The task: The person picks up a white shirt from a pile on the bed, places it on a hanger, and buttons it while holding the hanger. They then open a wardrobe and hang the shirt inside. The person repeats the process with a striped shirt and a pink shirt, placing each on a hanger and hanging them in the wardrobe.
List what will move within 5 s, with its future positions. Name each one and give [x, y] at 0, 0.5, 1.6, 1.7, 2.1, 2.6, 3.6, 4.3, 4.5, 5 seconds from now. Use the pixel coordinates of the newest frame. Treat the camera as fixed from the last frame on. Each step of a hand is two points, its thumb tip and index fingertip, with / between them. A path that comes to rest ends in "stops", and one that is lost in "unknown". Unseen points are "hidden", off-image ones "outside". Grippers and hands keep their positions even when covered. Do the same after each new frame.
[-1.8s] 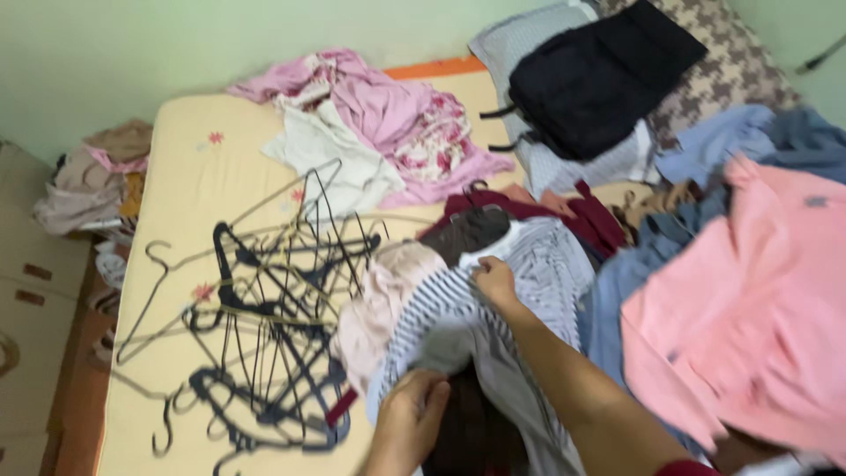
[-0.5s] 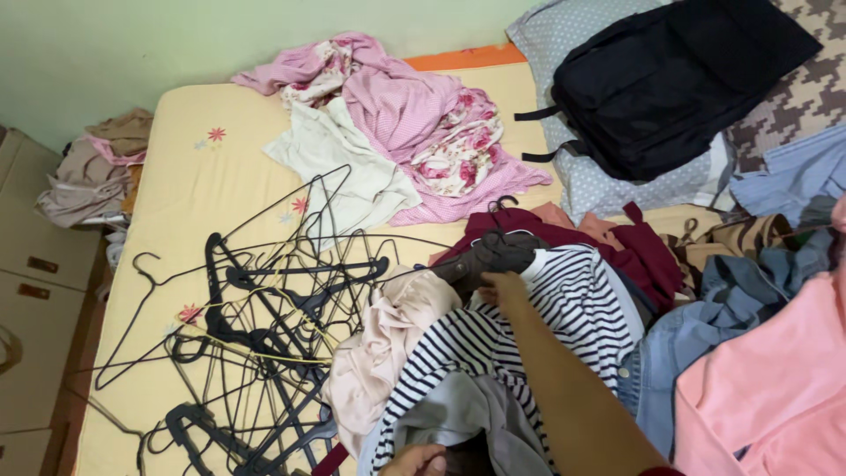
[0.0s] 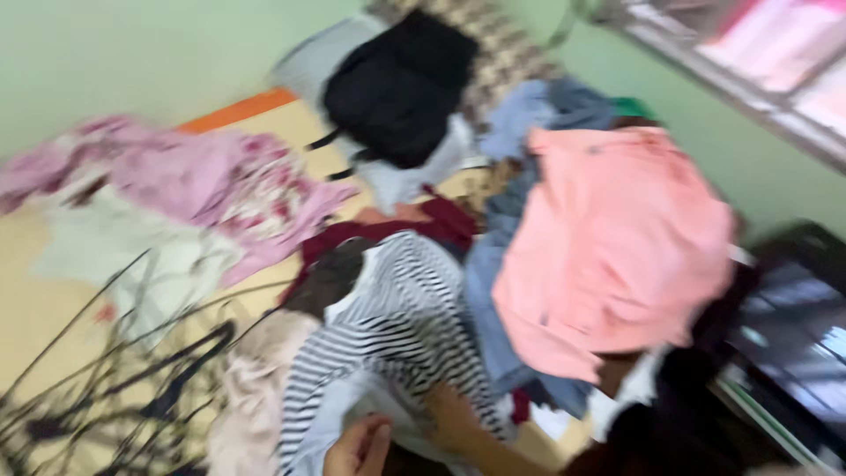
pink zip-up hoodie: [615, 251] [615, 251] [610, 266] [609, 288] [494, 361] [501, 357] [453, 402] [393, 439] [365, 453] [352, 424]
left hand: [387, 431]/[388, 424] [489, 420]/[491, 414] [579, 298]/[558, 302] [588, 323]/[568, 320] [499, 380]/[490, 367] outside outside outside outside outside
right hand: [431, 419]/[425, 395] [547, 417]/[547, 405] [587, 374]/[583, 373] [606, 388]/[598, 382] [564, 347]/[551, 319] [655, 311]/[601, 281] [657, 430]/[622, 360] [384, 327]/[385, 306] [282, 374]/[275, 364] [200, 401]/[206, 393]

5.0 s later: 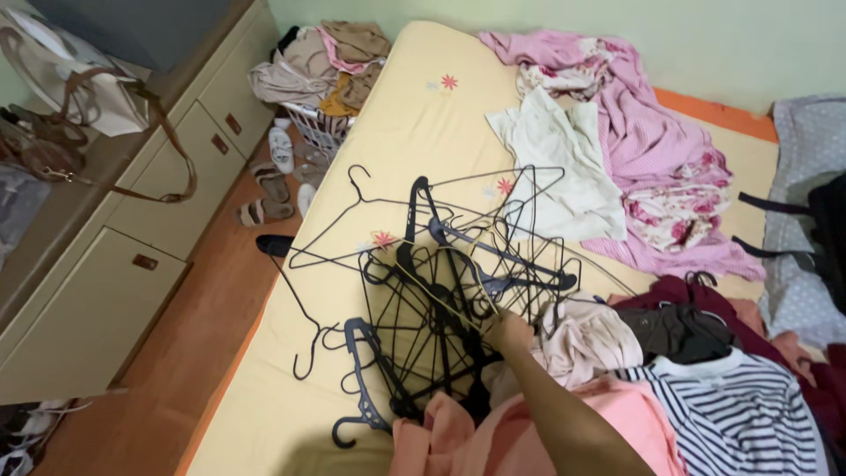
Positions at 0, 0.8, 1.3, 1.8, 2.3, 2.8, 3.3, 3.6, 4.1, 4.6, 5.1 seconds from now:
pink zip-up hoodie: [529, 436] outside outside outside outside outside hidden hidden hidden outside outside
yellow wire hanger: [449, 280] outside outside outside outside outside outside outside outside outside outside
left hand: [434, 459]/[431, 459] [494, 332]/[478, 329] outside outside unknown
right hand: [494, 314]/[498, 312] outside outside outside outside outside unknown

